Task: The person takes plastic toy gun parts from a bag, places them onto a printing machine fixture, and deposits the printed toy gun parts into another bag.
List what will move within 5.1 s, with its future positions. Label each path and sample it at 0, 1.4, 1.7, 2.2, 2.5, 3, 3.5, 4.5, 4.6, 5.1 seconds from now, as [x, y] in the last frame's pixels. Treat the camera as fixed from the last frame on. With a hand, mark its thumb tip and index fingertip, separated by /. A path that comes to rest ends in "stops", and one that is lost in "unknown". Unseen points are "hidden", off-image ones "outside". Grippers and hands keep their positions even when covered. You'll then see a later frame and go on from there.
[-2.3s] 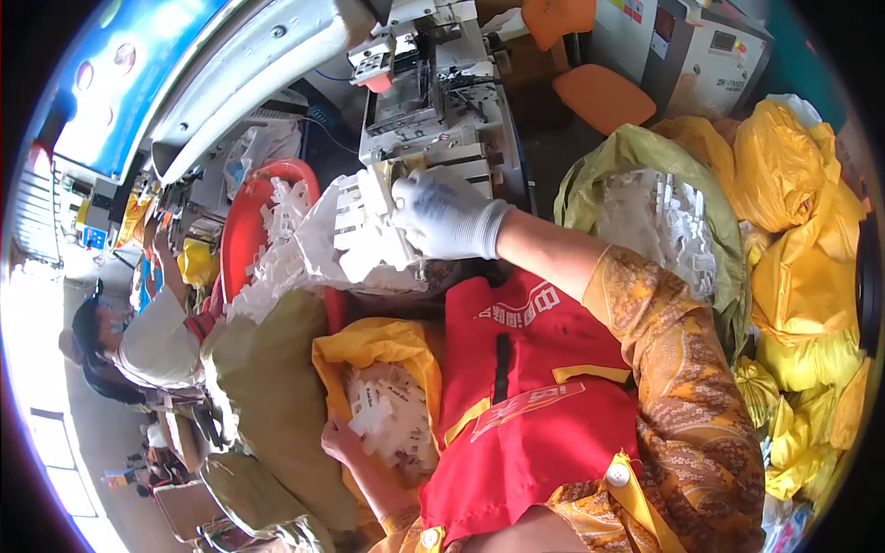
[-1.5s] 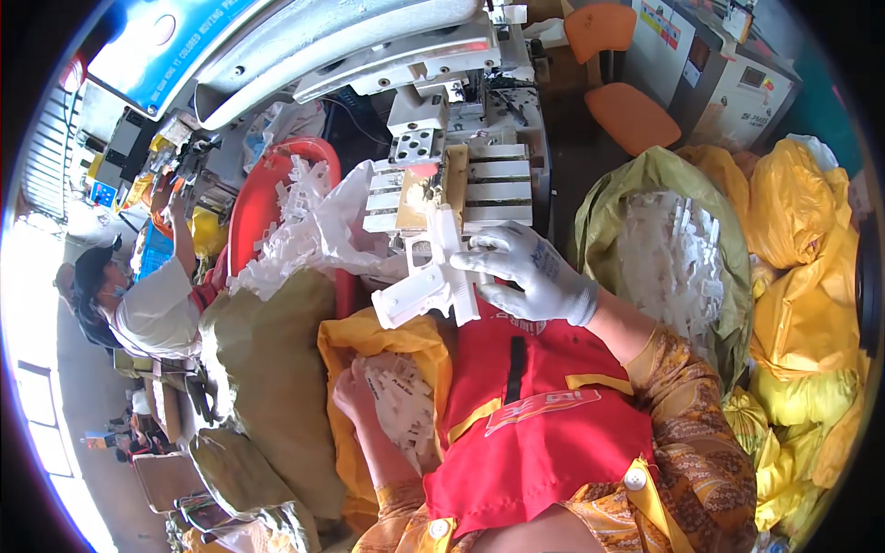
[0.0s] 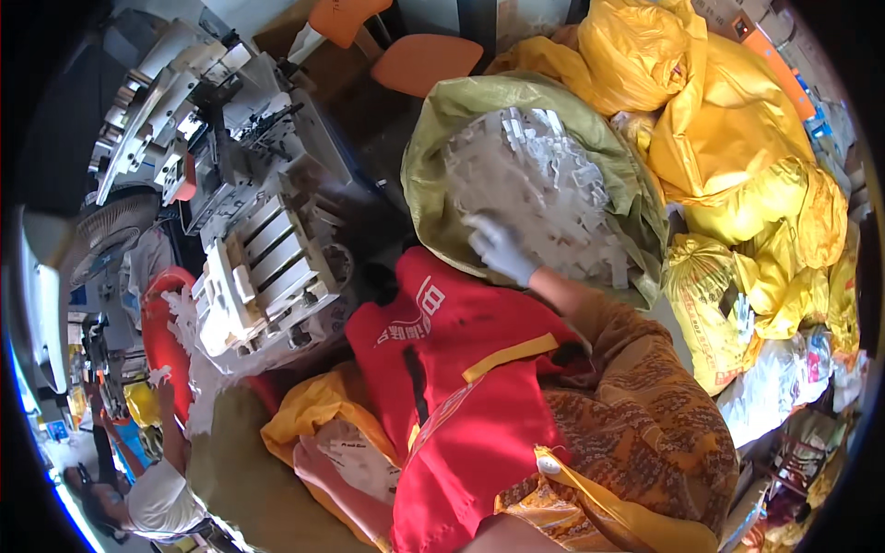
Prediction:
white plastic toy gun part: [221, 307] [221, 307] [221, 307] [221, 307] [220, 301] [316, 465] hidden hidden hidden hidden
white plastic toy gun part: hidden hidden [537, 216] [465, 197] [361, 204] [234, 302] [224, 310] stops
left hand: [302, 435]/[310, 444] [312, 418]/[319, 430] [318, 410]/[323, 418] [245, 372]/[239, 370] [192, 312]/[206, 325] [298, 483]/[304, 483] [304, 414]/[308, 415] [311, 412]/[315, 418] [312, 411]/[316, 417] [315, 408]/[318, 408]
right hand: [470, 236]/[462, 218] [568, 238]/[564, 223] [562, 225]/[552, 223] [514, 211]/[491, 208] [424, 219]/[396, 209] [259, 291]/[237, 288] [471, 228]/[467, 209] [561, 247]/[547, 224] [566, 246]/[544, 227] [561, 275]/[563, 259]

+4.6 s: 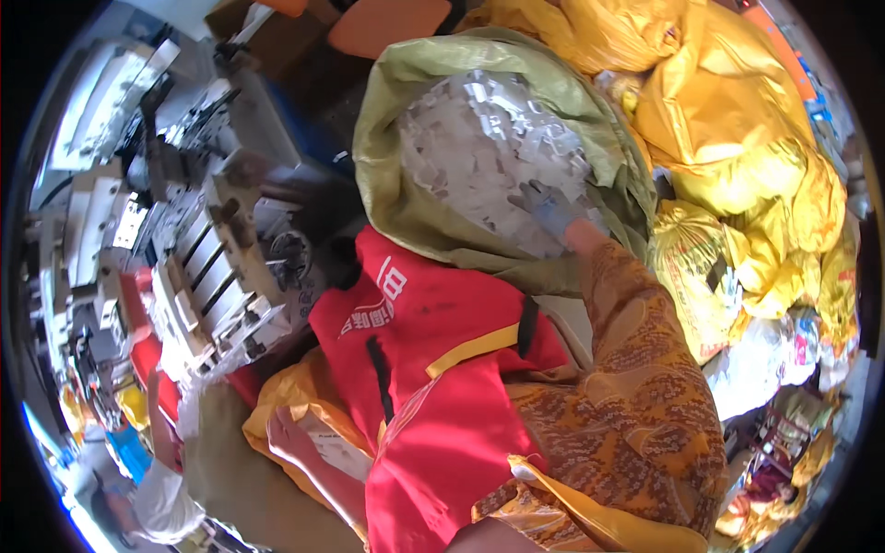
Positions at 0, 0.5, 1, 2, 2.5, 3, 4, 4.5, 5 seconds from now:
white plastic toy gun part: [174, 325] [174, 325] [174, 325] [292, 455] hidden hidden hidden hidden hidden
white plastic toy gun part: hidden hidden [571, 224] [183, 319] [171, 331] [171, 331] [183, 312] [220, 416] [301, 450]
white plastic toy gun part: hidden hidden hidden hidden hidden hidden [444, 148] [169, 328] [170, 342]
left hand: [280, 408]/[285, 413] [283, 405]/[285, 404] [272, 398]/[277, 401] [281, 470]/[292, 471] [270, 441]/[272, 441] [280, 420]/[285, 424] [182, 350]/[174, 346] [213, 446]/[224, 444] [285, 471]/[294, 473]
right hand: [540, 217]/[515, 196] [534, 247]/[537, 229] [562, 201]/[555, 197] [199, 307]/[178, 311] [445, 207]/[438, 189] [506, 207]/[533, 191] [484, 179]/[468, 158] [204, 298]/[177, 296] [195, 315]/[183, 313]

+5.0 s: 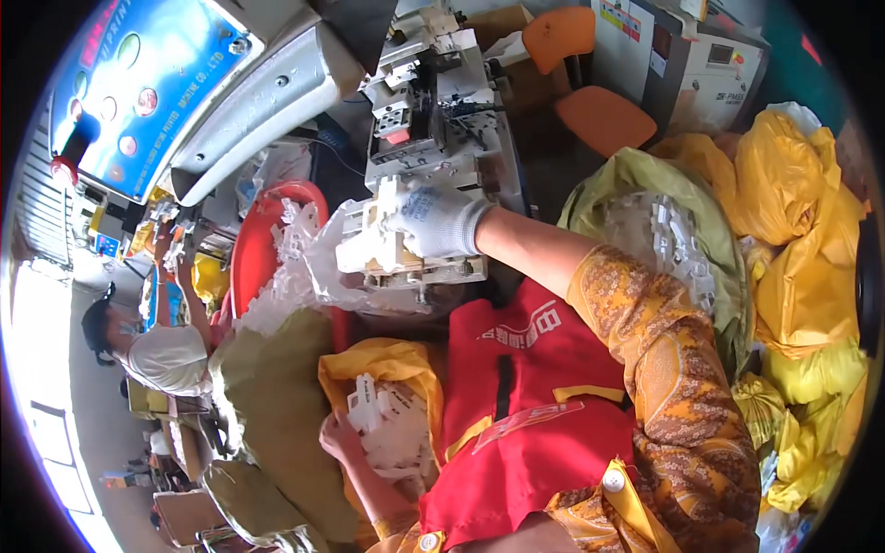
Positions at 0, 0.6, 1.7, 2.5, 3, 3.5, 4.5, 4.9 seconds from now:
white plastic toy gun part: [376, 235] [386, 226] [386, 226] [386, 226] [326, 241] [356, 413] hidden hidden
white plastic toy gun part: hidden hidden hidden hidden [529, 190] [389, 225] stops
left hand: [338, 411]/[341, 419] [341, 388]/[339, 395] [370, 372]/[370, 384] [366, 302]/[363, 301] [298, 245]/[308, 255] [331, 415]/[339, 430] [363, 379]/[363, 388] [366, 366]/[365, 378]
right hand: [412, 235]/[396, 226] [577, 297]/[579, 280] [669, 316]/[669, 307] [660, 335]/[676, 322] [557, 236]/[553, 190] [426, 220]/[395, 212] [618, 282]/[628, 275] [676, 292]/[686, 281]

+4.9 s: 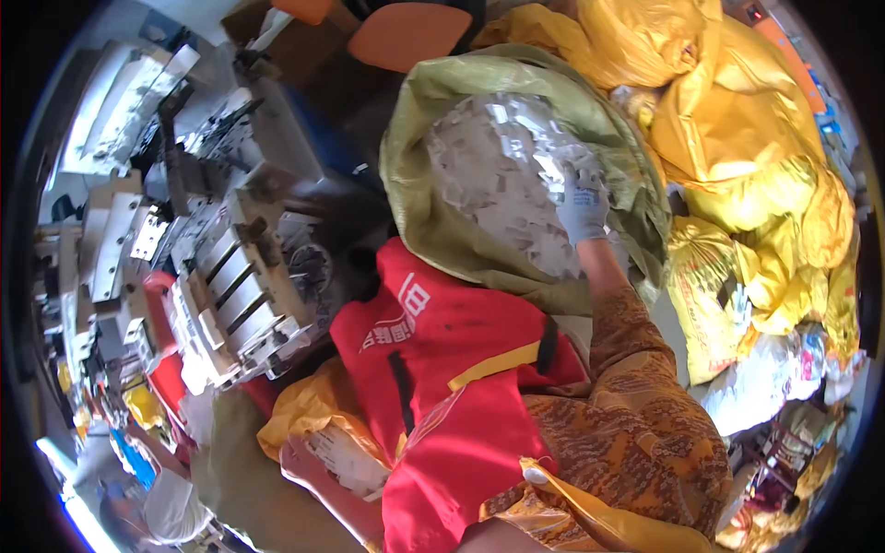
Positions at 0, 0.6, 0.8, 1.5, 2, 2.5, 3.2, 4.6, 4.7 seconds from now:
white plastic toy gun part: hidden hidden hidden hidden [538, 215] [506, 231] [485, 195] [204, 341] [204, 341]
left hand: [291, 436]/[299, 442] [289, 437]/[296, 442] [289, 438]/[296, 442] [284, 434]/[293, 444] [255, 398]/[261, 402] [289, 406]/[296, 415] [192, 347]/[193, 346] [285, 434]/[289, 437] [287, 435]/[291, 439]
right hand: [555, 190]/[562, 173] [552, 211]/[552, 200] [533, 212]/[532, 205] [551, 195]/[556, 189] [554, 235]/[549, 230] [516, 244]/[518, 221] [520, 212]/[502, 201] [522, 218]/[521, 204] [520, 211]/[520, 198]

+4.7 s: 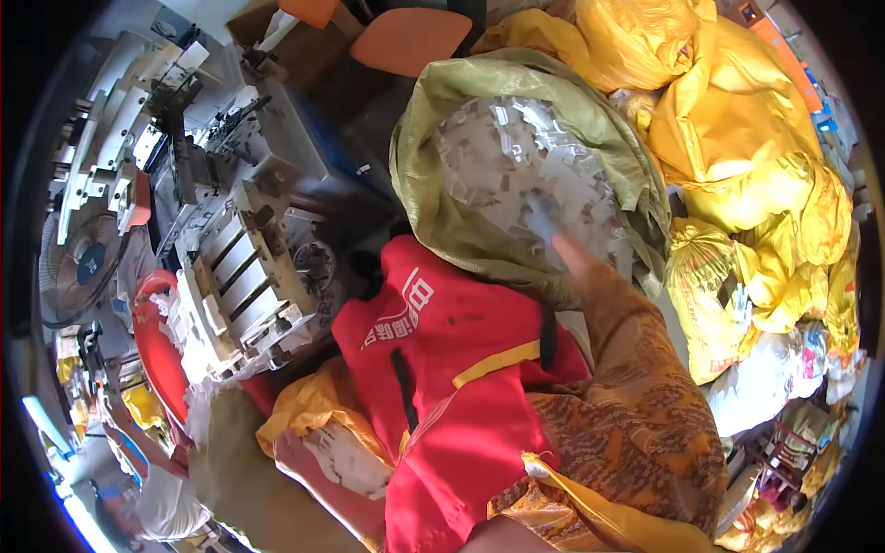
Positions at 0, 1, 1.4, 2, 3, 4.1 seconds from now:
white plastic toy gun part: [202, 325] [202, 325] [202, 325] [180, 343] hidden hidden
white plastic toy gun part: hidden hidden [542, 186] [212, 244] [208, 325] [208, 325]
left hand: [286, 431]/[290, 436] [297, 422]/[299, 424] [272, 403]/[273, 405] [164, 358]/[183, 364] [285, 456]/[292, 470] [300, 429]/[301, 433]
right hand: [520, 210]/[520, 197] [545, 231]/[551, 222] [568, 206]/[558, 201] [263, 261]/[241, 231] [440, 250]/[431, 235] [584, 266]/[588, 254]

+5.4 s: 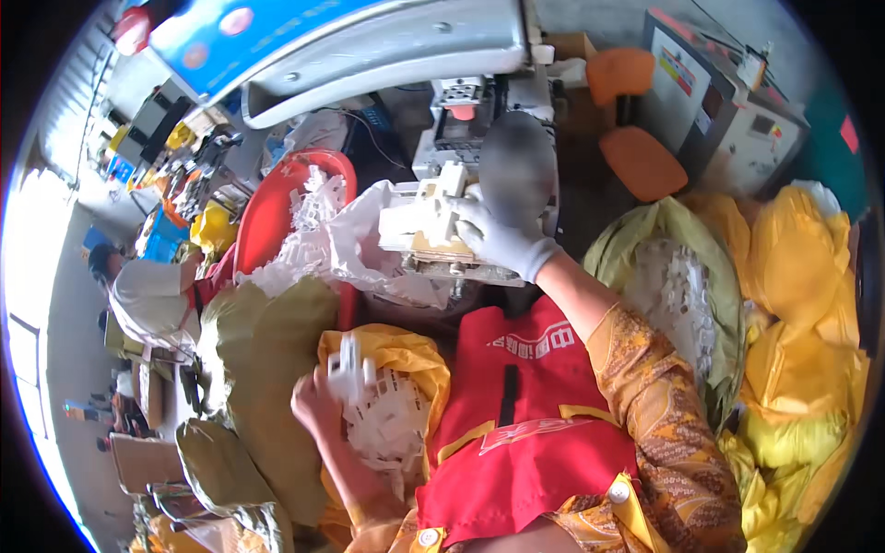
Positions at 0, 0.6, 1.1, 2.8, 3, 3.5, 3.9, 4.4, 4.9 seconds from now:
white plastic toy gun part: [348, 373] [368, 403] hidden hidden hidden hidden hidden hidden hidden
white plastic toy gun part: [431, 212] [436, 223] [435, 215] [435, 215] [435, 215] [339, 239] [364, 397] hidden hidden
white plastic toy gun part: hidden hidden hidden hidden hidden [477, 207] [427, 216] [402, 213] [402, 213]
left hand: [316, 370]/[318, 386] [327, 406]/[325, 421] [323, 373]/[318, 388] [376, 358]/[369, 369] [370, 290]/[364, 286] [305, 244]/[314, 261] [315, 399]/[315, 411] [335, 357]/[328, 363] [354, 358]/[347, 368]
right hand: [463, 224]/[450, 201] [464, 235]/[444, 217] [597, 324]/[600, 310] [644, 356]/[664, 328] [658, 350]/[668, 333] [528, 236]/[519, 206] [477, 253]/[460, 223] [668, 347]/[678, 336] [670, 369]/[676, 363]

